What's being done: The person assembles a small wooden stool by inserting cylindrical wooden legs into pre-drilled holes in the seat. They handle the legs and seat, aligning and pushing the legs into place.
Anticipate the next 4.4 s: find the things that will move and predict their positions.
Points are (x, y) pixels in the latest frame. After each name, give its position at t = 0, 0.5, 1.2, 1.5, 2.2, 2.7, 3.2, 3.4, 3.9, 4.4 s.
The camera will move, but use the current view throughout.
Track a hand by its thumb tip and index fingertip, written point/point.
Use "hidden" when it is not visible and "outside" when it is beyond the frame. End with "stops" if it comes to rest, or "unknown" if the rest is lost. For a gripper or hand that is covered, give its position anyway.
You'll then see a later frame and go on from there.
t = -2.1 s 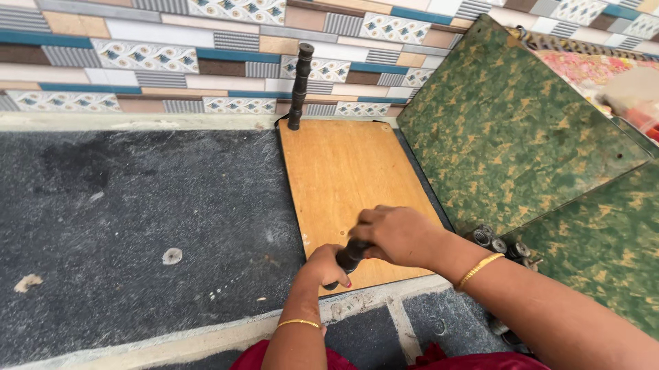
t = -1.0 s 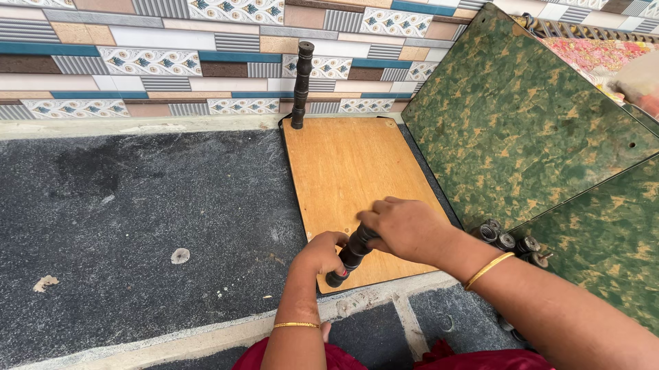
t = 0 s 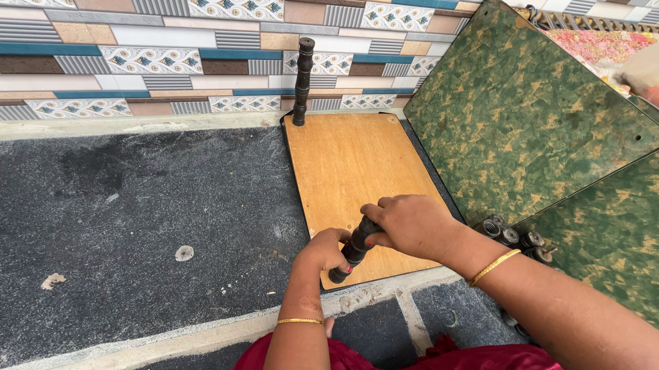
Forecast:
black ribbed cylindrical leg: (360, 238) (363, 237) (395, 230) (473, 238) (519, 294) stops
short black hollow leg segment: (339, 271) (340, 273) hidden hidden hidden hidden (363, 258) (358, 254) (348, 256) (346, 257)
left hand: (346, 272)/(353, 243) (347, 273)/(352, 244) (381, 262)/(375, 215) (378, 270)/(378, 227) (379, 273)/(374, 238) (372, 271)/(374, 243) (361, 267)/(359, 238) (358, 265)/(352, 234) (356, 267)/(358, 239) (354, 265)/(355, 241)
right hand: (375, 247)/(368, 214) (371, 246)/(357, 208) (428, 233)/(397, 220) (489, 253)/(494, 225) (525, 303)/(536, 283) (527, 303)/(539, 281) (469, 280)/(478, 258) (406, 287)/(406, 258) (346, 272)/(347, 247) (341, 272)/(346, 246)

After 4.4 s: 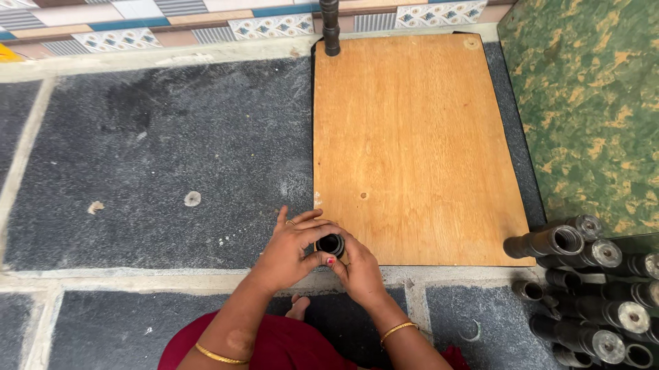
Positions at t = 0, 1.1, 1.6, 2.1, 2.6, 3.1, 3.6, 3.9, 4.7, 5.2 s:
left hand: (332, 260)/(340, 229) (351, 248)/(324, 236) (340, 256)/(341, 228) (357, 247)/(321, 232) (336, 258)/(345, 231) (344, 253)/(326, 237) (328, 260)/(337, 216) (341, 252)/(326, 223) (338, 254)/(327, 212) (338, 251)/(320, 236)
right hand: (325, 259)/(338, 228) (340, 252)/(338, 229) (331, 254)/(343, 227) (338, 256)/(340, 228) (333, 256)/(343, 226) (336, 258)/(340, 227) (330, 259)/(341, 227) (332, 258)/(339, 227) (337, 255)/(339, 226) (342, 255)/(343, 223)

